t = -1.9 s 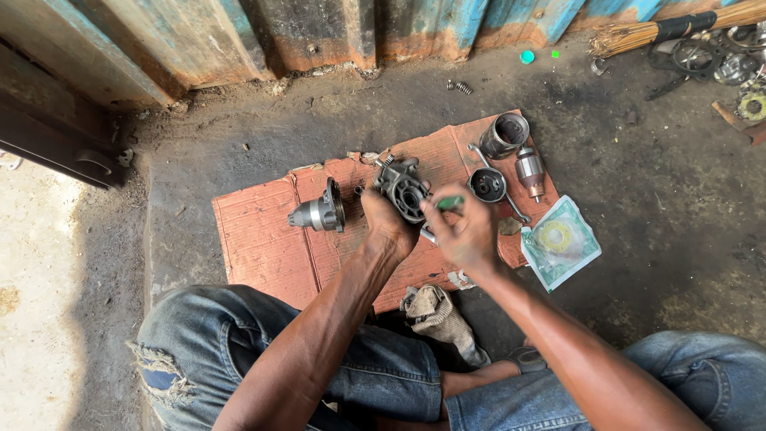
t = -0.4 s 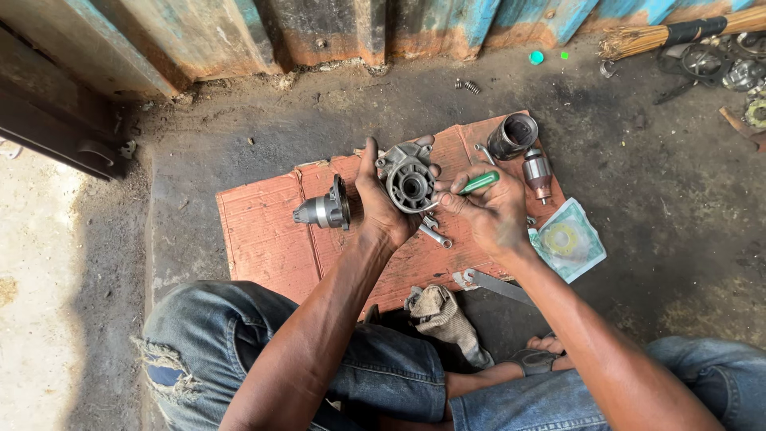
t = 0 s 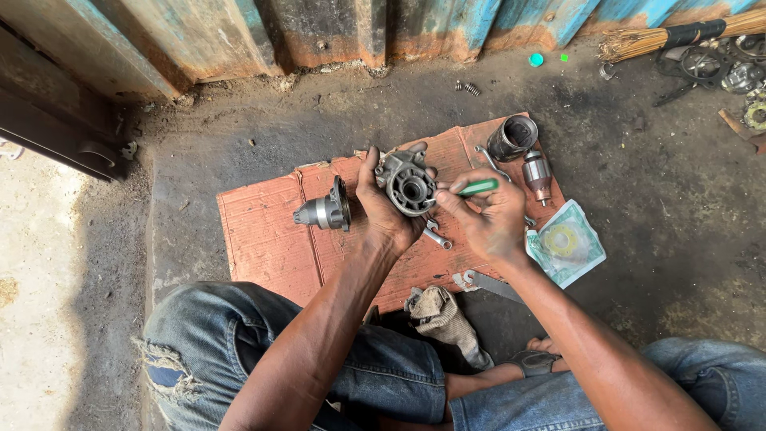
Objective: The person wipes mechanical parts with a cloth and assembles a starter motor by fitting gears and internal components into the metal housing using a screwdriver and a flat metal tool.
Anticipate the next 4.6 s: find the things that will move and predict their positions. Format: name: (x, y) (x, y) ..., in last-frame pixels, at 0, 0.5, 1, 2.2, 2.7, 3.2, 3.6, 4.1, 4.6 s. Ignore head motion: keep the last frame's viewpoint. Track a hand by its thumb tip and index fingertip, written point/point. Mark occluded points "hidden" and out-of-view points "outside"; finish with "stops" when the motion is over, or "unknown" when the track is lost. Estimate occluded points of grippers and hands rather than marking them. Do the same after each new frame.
green-handled screwdriver: (467, 189) (489, 203) (498, 183) (507, 155) (476, 177) (462, 188) (462, 187) (462, 187) (469, 183)
left hand: (369, 147)/(424, 143) (377, 172)/(415, 166) (382, 164)/(425, 161) (393, 156)/(436, 151) (388, 159)/(434, 147) (385, 158)/(431, 145) (385, 160)/(430, 147) (385, 160)/(431, 148) (381, 161)/(423, 142)
right hand: (445, 196)/(455, 188) (465, 189)/(464, 193) (471, 173)/(469, 175) (474, 179)/(488, 168) (480, 155)/(462, 182) (444, 184)/(437, 199) (443, 184)/(437, 200) (443, 184)/(437, 199) (448, 177)/(442, 193)

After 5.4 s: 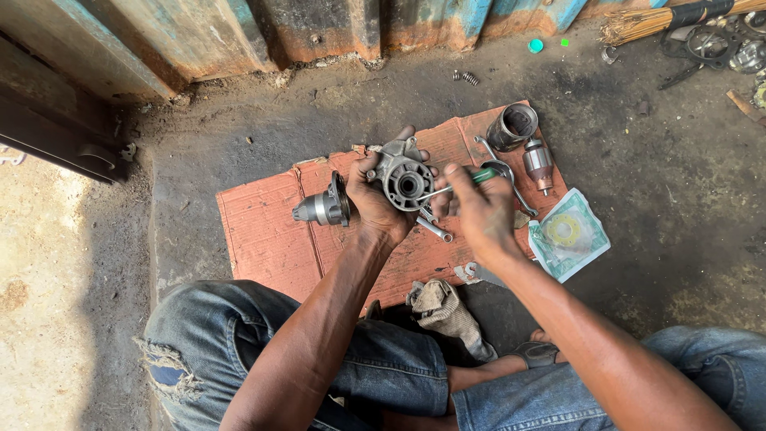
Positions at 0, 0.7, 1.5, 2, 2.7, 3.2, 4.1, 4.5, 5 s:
green-handled screwdriver: (469, 181) (467, 181) (463, 189) (460, 184) (465, 182) (446, 201) (456, 198) (473, 185) (461, 192)
left hand: (372, 158)/(412, 131) (373, 157)/(411, 130) (362, 153)/(397, 129) (370, 154)/(407, 132) (376, 153)/(411, 130) (381, 160)/(415, 138) (381, 169)/(415, 152) stops
right hand: (447, 172)/(437, 189) (450, 171)/(439, 185) (438, 187)/(433, 190) (440, 175)/(432, 190) (443, 175)/(436, 189) (426, 195)/(425, 200) (431, 194)/(428, 191) (451, 179)/(445, 190) (441, 189)/(435, 191)

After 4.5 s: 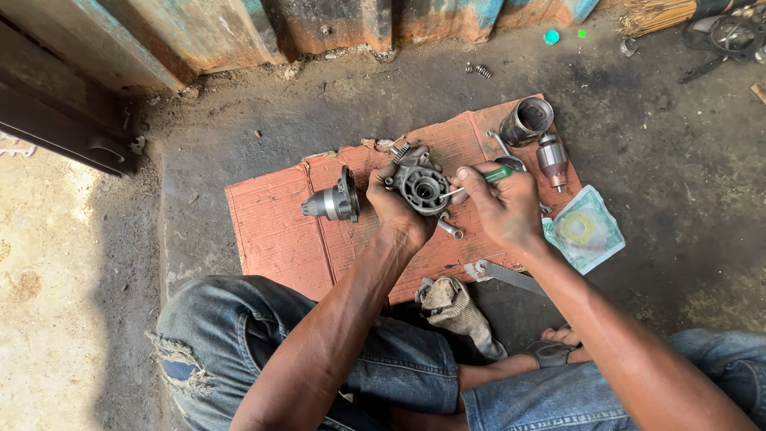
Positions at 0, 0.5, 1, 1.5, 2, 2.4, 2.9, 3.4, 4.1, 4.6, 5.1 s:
green-handled screwdriver: (483, 180) (471, 187) (477, 185) (471, 193) (488, 189) (467, 195) (476, 185) (473, 187) stops
left hand: (389, 164)/(421, 148) (388, 163)/(425, 147) (387, 156)/(429, 138) (386, 160)/(425, 142) (384, 151)/(424, 133) (389, 150)/(428, 130) (383, 149)/(423, 128) (383, 152)/(422, 131) (393, 144)/(441, 127) stops
right hand: (462, 173)/(455, 185) (451, 183)/(445, 186) (457, 182)/(449, 185) (449, 193)/(446, 183) (464, 184)/(454, 177) (447, 187)/(447, 184) (455, 183)/(450, 184) (450, 182)/(448, 181) (452, 188)/(444, 202) (447, 188)/(440, 201) (444, 186)/(437, 202)

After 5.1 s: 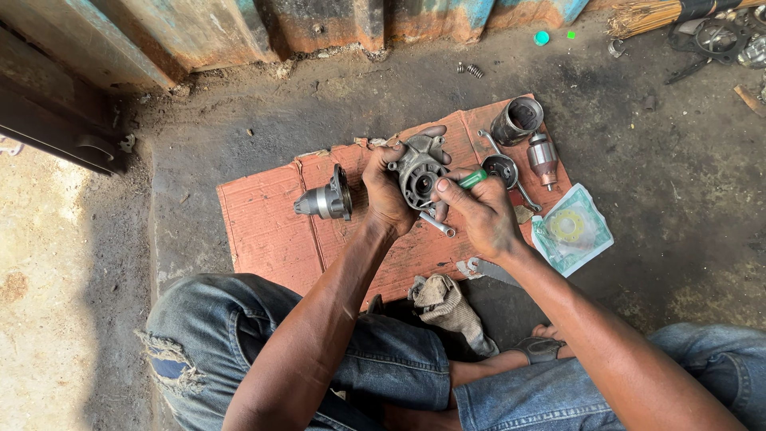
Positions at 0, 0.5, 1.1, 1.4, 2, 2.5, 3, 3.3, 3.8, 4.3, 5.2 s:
green-handled screwdriver: (466, 183) (464, 184) (453, 201) (446, 220) (478, 187) (466, 193) (465, 191) (443, 209) (465, 214) (454, 198) (465, 199)
left hand: (396, 146)/(441, 130) (396, 149)/(441, 132) (388, 150)/(432, 133) (386, 153)/(425, 139) (376, 146)/(415, 128) (391, 151)/(429, 133) (390, 152)/(426, 136) (396, 157)/(428, 145) (377, 146)/(413, 137) (396, 152)/(415, 136) (386, 148)/(424, 126)
right hand: (442, 185)/(435, 200) (442, 184)/(435, 201) (429, 201)/(423, 211) (419, 218)/(422, 212) (459, 183)/(447, 193) (445, 188)/(439, 205) (440, 189)/(435, 206) (425, 212)/(427, 212) (437, 206)/(440, 201) (426, 200)/(436, 192) (441, 201)/(438, 191)

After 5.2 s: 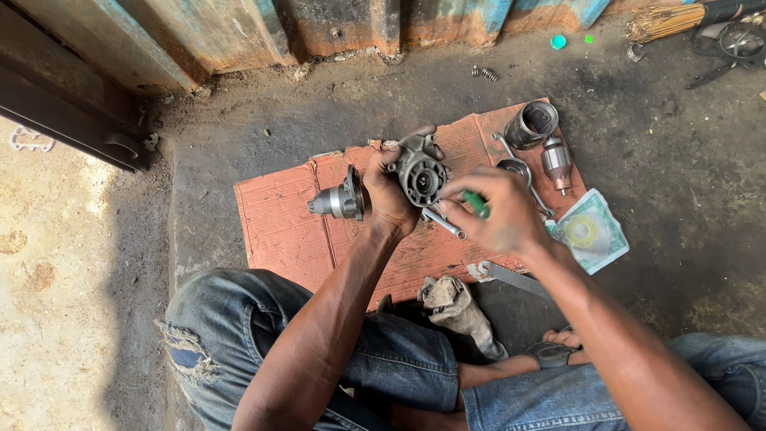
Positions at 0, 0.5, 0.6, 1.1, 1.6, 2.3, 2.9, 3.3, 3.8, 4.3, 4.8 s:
grey cast metal starter housing: (420, 171) (422, 174) (421, 174) (421, 174) (423, 176) (411, 174) (419, 173) (422, 174) (421, 179) (431, 179) (433, 209)
green-handled screwdriver: (472, 201) (468, 202) (468, 204) (467, 204) (459, 212) (462, 223) (460, 211) (455, 210) (476, 189) (530, 149) (522, 159)
left hand: (393, 149)/(431, 128) (393, 149)/(436, 130) (392, 149)/(435, 129) (394, 150)/(437, 133) (396, 149)/(439, 135) (381, 157)/(412, 141) (401, 157)/(422, 136) (399, 156)/(426, 137) (394, 150)/(435, 141) (442, 202)/(429, 149) (445, 214)/(435, 166)
right hand: (447, 203)/(444, 193) (445, 206)/(450, 204) (446, 204)/(452, 203) (445, 206)/(450, 204) (435, 217)/(443, 211) (441, 204)/(437, 199) (432, 207)/(435, 203) (434, 207)/(439, 202) (457, 187)/(458, 185) (502, 143)/(500, 148) (494, 160)/(495, 157)

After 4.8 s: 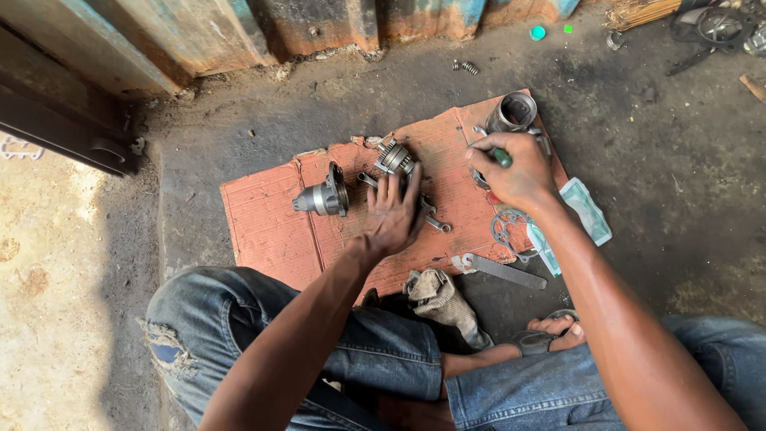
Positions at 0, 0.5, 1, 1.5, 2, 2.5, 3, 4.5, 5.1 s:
grey cast metal starter housing: (413, 206) (384, 180) (389, 176) (393, 169) (384, 163) (392, 168) (392, 169) (411, 184) (411, 186)
green-handled screwdriver: (497, 154) (490, 161) (438, 189) (439, 212) (459, 178) (446, 182) (439, 188) (449, 217) (452, 210)
left hand: (426, 211)/(414, 163) (360, 143)/(404, 145) (362, 154)/(394, 139) (371, 154)/(395, 134) (357, 145)/(389, 125) (373, 159)/(400, 126) (369, 154)/(397, 124) (383, 165)/(421, 139) (391, 172)/(414, 144)
right hand: (469, 156)/(471, 153) (473, 145)/(451, 156) (419, 194)/(416, 188) (421, 202)/(411, 194) (437, 183)/(440, 174) (422, 190)/(423, 187) (419, 194)/(418, 188) (500, 148)/(492, 184) (453, 175)/(461, 206)

